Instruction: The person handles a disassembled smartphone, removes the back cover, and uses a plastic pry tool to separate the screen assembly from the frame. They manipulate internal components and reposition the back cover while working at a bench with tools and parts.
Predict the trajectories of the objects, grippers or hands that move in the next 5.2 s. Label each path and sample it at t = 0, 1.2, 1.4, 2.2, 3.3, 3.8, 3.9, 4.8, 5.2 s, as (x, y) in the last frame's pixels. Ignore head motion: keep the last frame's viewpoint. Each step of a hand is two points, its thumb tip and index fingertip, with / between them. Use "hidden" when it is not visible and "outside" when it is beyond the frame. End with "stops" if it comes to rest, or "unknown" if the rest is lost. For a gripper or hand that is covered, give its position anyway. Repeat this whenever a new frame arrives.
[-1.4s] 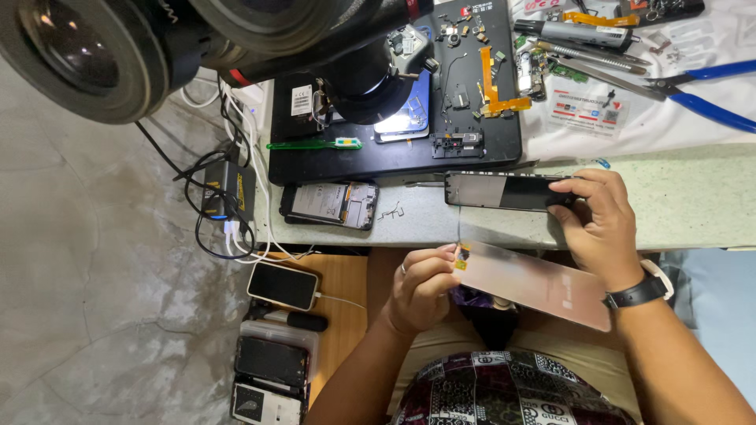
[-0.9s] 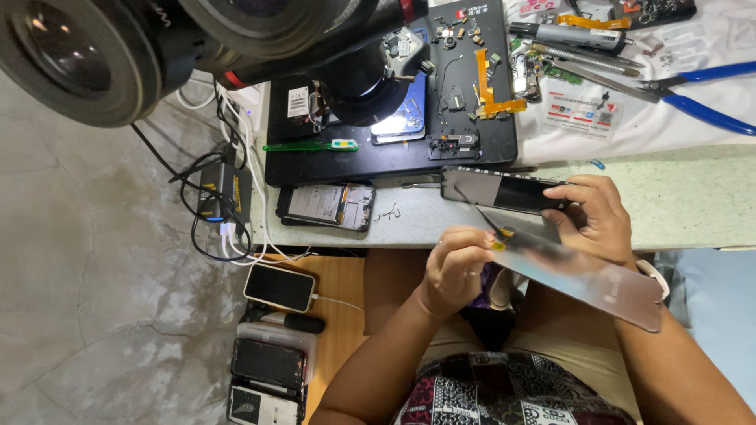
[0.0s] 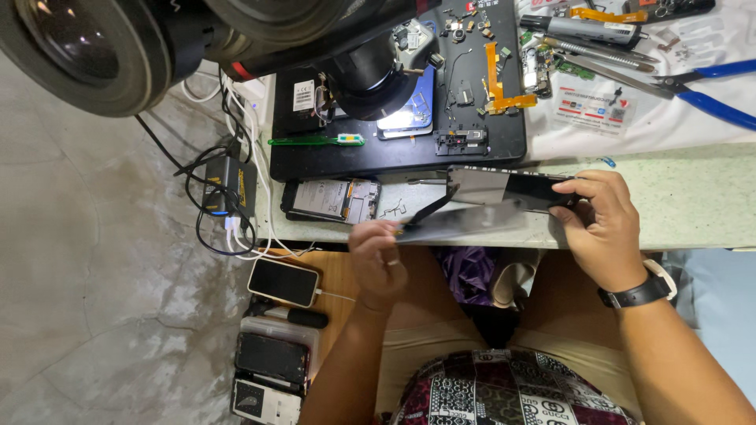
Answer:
phone screen panel with flex cable: (461, 222) (415, 202) (420, 203) (486, 211) (525, 173) (529, 182) (520, 188) (504, 231) (505, 230)
phone frame with black battery: (514, 190) (500, 213) (492, 210) (467, 197) stops
left hand: (391, 239)/(389, 237) (357, 234)/(350, 234) (359, 233)/(354, 234) (420, 231)/(418, 229) (472, 211)/(476, 211) (489, 236)/(492, 237) (498, 258)/(501, 257) (524, 292)/(530, 289) (525, 294)/(532, 291)
right hand: (555, 207)/(561, 187) (560, 232)/(550, 229) (549, 236)/(538, 227) (530, 239)/(557, 204) (586, 190)/(592, 162) (594, 178)/(600, 153) (583, 168)/(583, 149) (539, 182)/(530, 174) (539, 183)/(531, 173)

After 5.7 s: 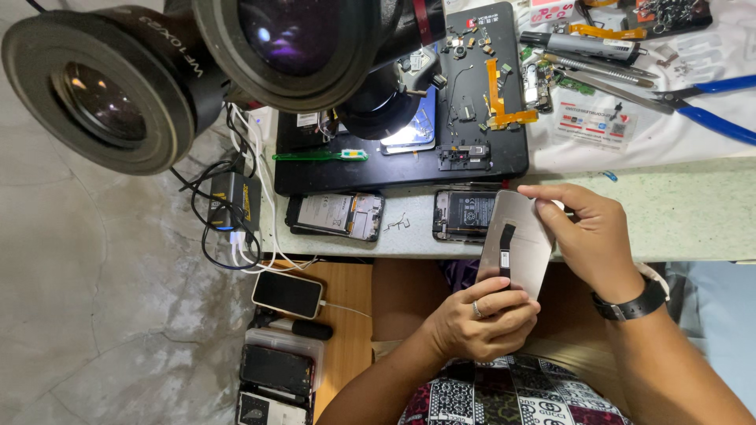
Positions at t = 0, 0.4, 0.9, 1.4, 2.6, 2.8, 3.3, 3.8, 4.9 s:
phone screen panel with flex cable: (515, 248) (519, 248) (493, 231) (475, 245) (483, 248) (464, 219) (531, 193) (558, 201) (414, 119)
blue phone back cover: (412, 125) (412, 125) (412, 125) (412, 125) (412, 125) (412, 125) (412, 125) (413, 120) (361, 232)
left hand: (525, 324)/(530, 325) (524, 326)/(529, 326) (474, 280)/(476, 271) (440, 278)/(439, 281) (434, 272)/(436, 264) (427, 256)/(422, 248) (458, 234)/(454, 220) (396, 146)/(403, 131) (359, 293)/(360, 286)
right hand: (540, 204)/(527, 189) (545, 203)/(536, 192) (557, 196)/(562, 171) (535, 210)/(530, 192) (563, 204)/(553, 182) (525, 242)/(526, 192) (540, 211)/(536, 201) (566, 220)/(562, 201) (439, 71)/(439, 75)

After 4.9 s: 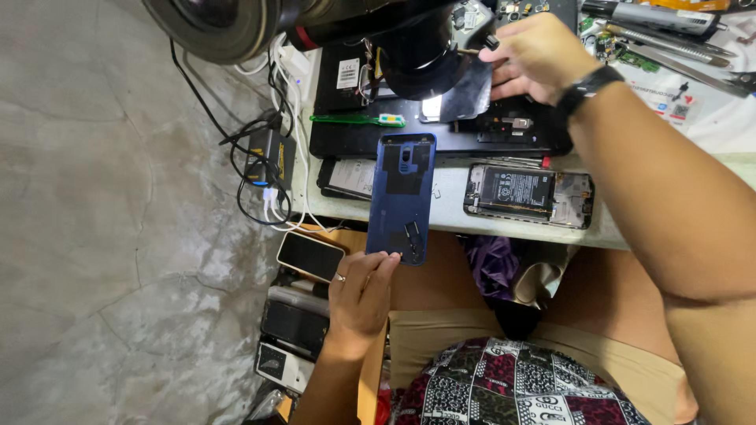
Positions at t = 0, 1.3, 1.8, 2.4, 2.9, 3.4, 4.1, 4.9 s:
blue phone back cover: (402, 198) (543, 146) (557, 155) (560, 158) (568, 162) (607, 157) (686, 140) (669, 145)
SIM card tray: (412, 233) (544, 189) (552, 197) (552, 197) (549, 199) (587, 195) (653, 177) (642, 181)
left hand: (391, 260)/(394, 252) (504, 223)/(524, 202) (523, 235)/(539, 215) (527, 233)/(550, 211) (538, 234)/(549, 208) (521, 212)/(522, 202) (509, 222)/(513, 206) (514, 225)/(513, 209)
right hand: (492, 44)/(492, 49) (584, 185)/(572, 160) (560, 202)/(564, 173) (576, 200)/(570, 174) (587, 199)/(579, 177) (629, 190)/(624, 174) (699, 181)/(697, 169) (692, 176)/(682, 164)

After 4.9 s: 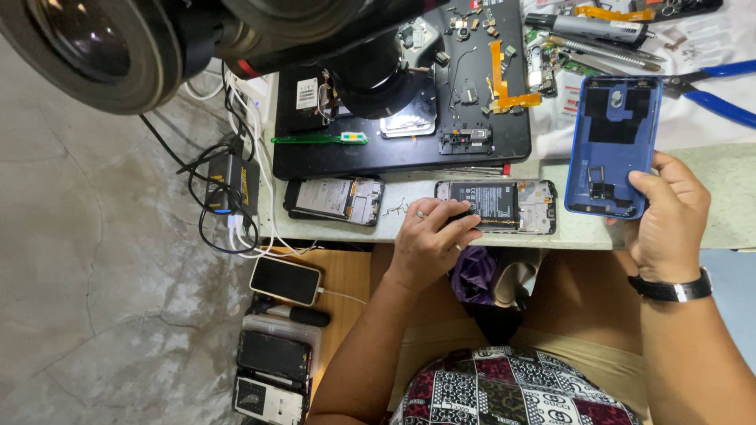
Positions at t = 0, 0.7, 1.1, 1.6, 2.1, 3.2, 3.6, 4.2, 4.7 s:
blue phone back cover: (613, 146) (606, 148) (602, 149) (602, 147) (601, 147) (497, 184) (492, 188) (438, 175) (373, 220)
black motherboard cover plate: (465, 142) (465, 142) (478, 144) (481, 154) (485, 152) (508, 176) (500, 179) (445, 172) (405, 209)
narrow black speaker module: (471, 135) (471, 135) (476, 137) (480, 153) (482, 150) (495, 180) (454, 203) hidden hidden
SIM card tray: (595, 181) (591, 183) (588, 185) (587, 183) (587, 181) (487, 218) (482, 223) hidden hidden
left hand: (479, 233)/(476, 218) (476, 209)/(469, 193) (469, 164)/(469, 143) (461, 162)/(466, 160) (467, 159)/(472, 157) (479, 195)/(475, 191) (480, 189)/(471, 184) (451, 217)/(424, 175) (346, 294)/(351, 215)
right hand: (639, 173)/(629, 163) (632, 173)/(623, 163) (627, 174)/(620, 158) (627, 173)/(620, 159) (628, 170)/(617, 156) (523, 210)/(513, 190) (516, 214)/(507, 195) (452, 265)/(450, 194) (442, 274)/(424, 227)

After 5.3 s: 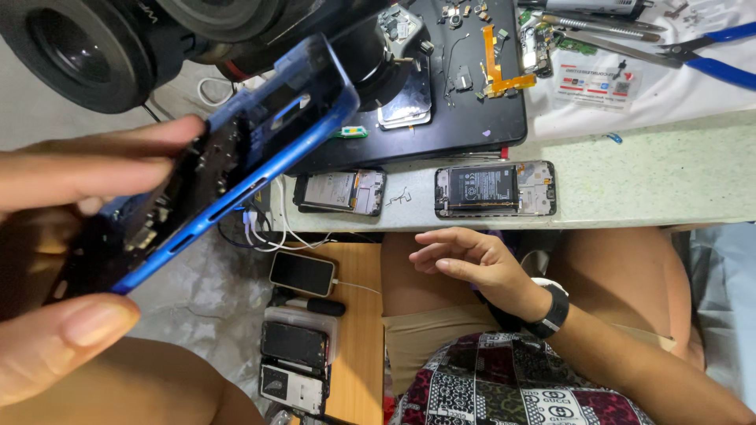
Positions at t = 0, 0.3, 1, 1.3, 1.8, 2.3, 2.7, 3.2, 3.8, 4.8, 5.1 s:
blue phone back cover: (213, 177) (211, 170) (305, 195) (365, 199) (471, 198) (504, 193) (507, 192) (499, 197) stops
black motherboard cover plate: (213, 159) (211, 156) (315, 188) (364, 194) (471, 194) (499, 192) (498, 191) (496, 193) (496, 194) (512, 191) (512, 186)
narrow black speaker module: (148, 224) (145, 217) hidden hidden hidden hidden hidden (456, 184) (456, 209) (476, 207) (477, 207)
left hand: (145, 309)/(166, 171) (137, 296)/(159, 162) (274, 300)/(263, 197) (365, 266)/(348, 199) (470, 245)/(466, 205) (490, 238)/(496, 200) (491, 227)/(488, 194) (460, 201)/(455, 191) (456, 225)/(451, 222) (477, 242)/(465, 200) (479, 246)/(466, 204)
right hand: (444, 263)/(422, 237) (444, 263)/(423, 241) (469, 250)/(452, 231) (574, 180)/(578, 171) (511, 227)/(521, 162) (525, 227)/(527, 148) (527, 227)/(525, 164) (523, 227)/(521, 182) (524, 229)/(521, 170) (521, 226)/(520, 163) (524, 224)/(530, 147)

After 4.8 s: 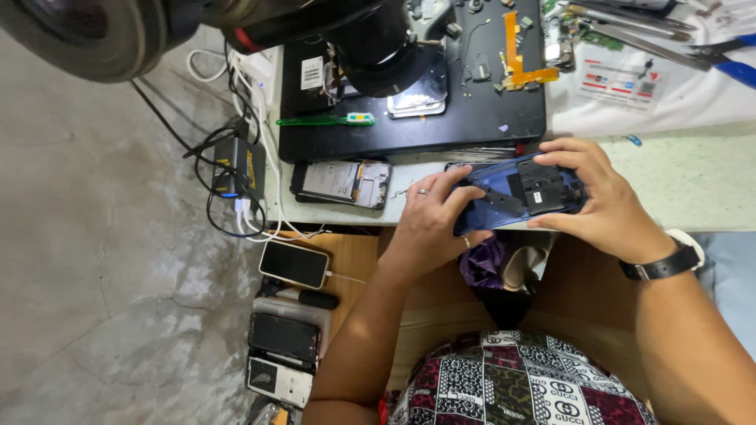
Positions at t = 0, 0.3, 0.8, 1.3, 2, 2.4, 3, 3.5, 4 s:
phone frame with black battery: (456, 169) (456, 169) (456, 169) (456, 169) (456, 169) (456, 169) (456, 169) (504, 191) (505, 191)
blue phone back cover: (517, 194) (521, 193) (528, 193) (582, 174) (713, 176) (709, 174) (681, 172) stops
black motherboard cover plate: (543, 188) (547, 182) (560, 182) (625, 164) outside (746, 170) (733, 170) (721, 170) (721, 170)
narrow black speaker module: (501, 202) (504, 202) (517, 203) (572, 184) (704, 184) (694, 180) (672, 177) stops
left hand: (489, 238)/(480, 194) (491, 242)/(482, 198) (485, 237)/(491, 187) (526, 224)/(535, 163) (640, 223)/(665, 169) (649, 222)/(651, 177) (434, 178)/(434, 175) (431, 184)/(431, 171) (449, 192)/(450, 179)
right hand: (535, 225)/(542, 160) (539, 223)/(554, 144) (542, 227)/(556, 150) (609, 212)/(635, 155) (727, 212)/(738, 208) (731, 211)/(726, 210) (650, 210)/(659, 203) (520, 223)/(539, 157) (519, 227)/(537, 165)

